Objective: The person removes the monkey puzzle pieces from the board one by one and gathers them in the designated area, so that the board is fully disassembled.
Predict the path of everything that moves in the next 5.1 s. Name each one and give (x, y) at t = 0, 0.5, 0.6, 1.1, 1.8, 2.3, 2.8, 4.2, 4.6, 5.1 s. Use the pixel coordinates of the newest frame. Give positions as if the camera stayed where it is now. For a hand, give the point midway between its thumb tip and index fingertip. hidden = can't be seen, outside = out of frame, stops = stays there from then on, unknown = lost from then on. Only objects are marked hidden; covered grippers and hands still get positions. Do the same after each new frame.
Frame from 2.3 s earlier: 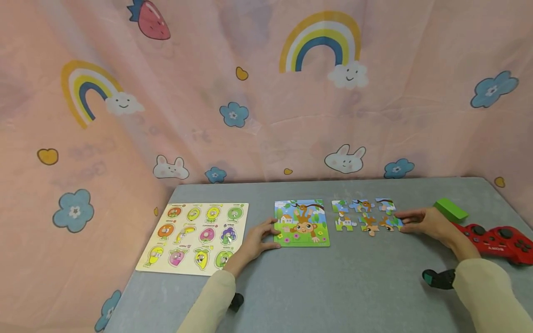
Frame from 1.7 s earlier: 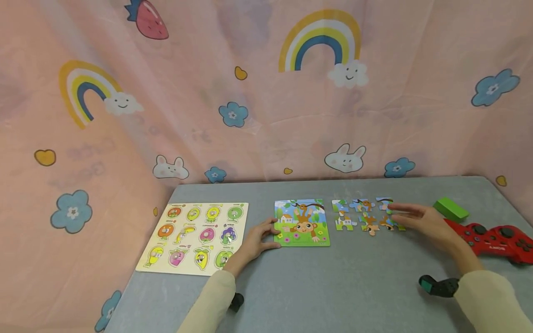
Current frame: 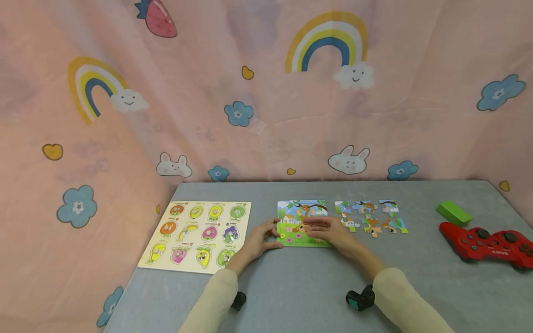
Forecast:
green corner jigsaw piece with flowers: (286, 238) (286, 238) (286, 238) (286, 237) (287, 234) (286, 235) (286, 234) (315, 234) (330, 237) (344, 242)
right hand: (313, 226) (303, 228) (302, 229) (299, 232) (298, 233) (296, 233) (298, 231) (327, 231) (344, 235) (357, 238)

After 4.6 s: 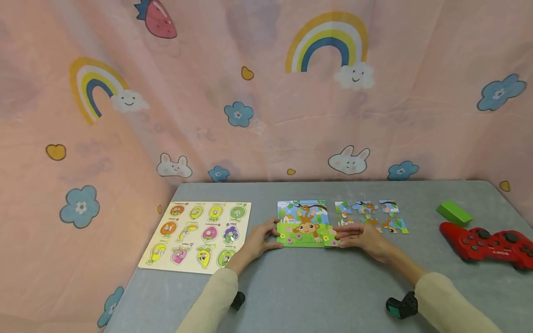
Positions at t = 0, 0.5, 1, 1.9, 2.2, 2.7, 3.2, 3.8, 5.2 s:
green corner jigsaw piece with flowers: (330, 238) (344, 242) (349, 246) stops
right hand: (343, 235) (357, 238) (361, 242) (363, 241) (359, 233) (335, 229) (323, 227) (316, 231) (313, 234)

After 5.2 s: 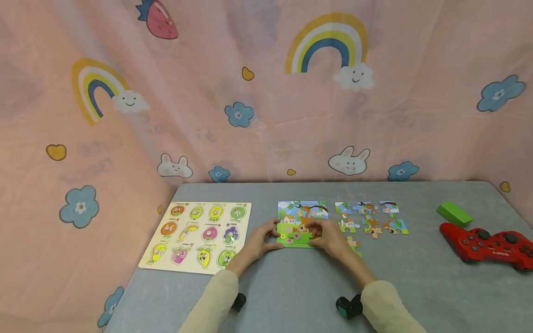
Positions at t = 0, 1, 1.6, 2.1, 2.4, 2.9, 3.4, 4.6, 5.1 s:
green jigsaw piece with monkey head: (302, 238) (297, 234) (294, 235) (299, 233) (303, 233) (308, 234) (317, 233) (364, 241) (377, 245)
right hand: (314, 234) (312, 228) (307, 232) (311, 229) (316, 229) (322, 229) (332, 229) (375, 237) (390, 240)

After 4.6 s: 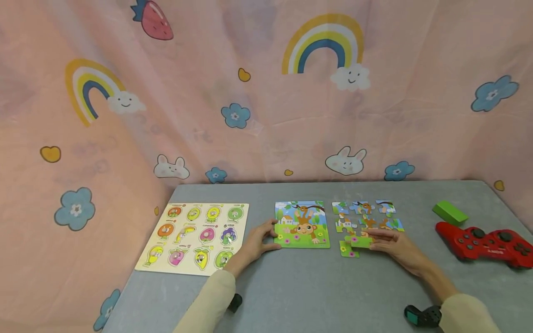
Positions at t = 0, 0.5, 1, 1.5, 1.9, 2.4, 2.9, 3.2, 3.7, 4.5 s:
green jigsaw piece with monkey head: (361, 240) (374, 245) (377, 248) stops
right hand: (372, 236) (387, 240) (390, 244) (389, 244) (381, 230) (345, 228) (330, 230) (326, 234) (324, 234) (330, 227)

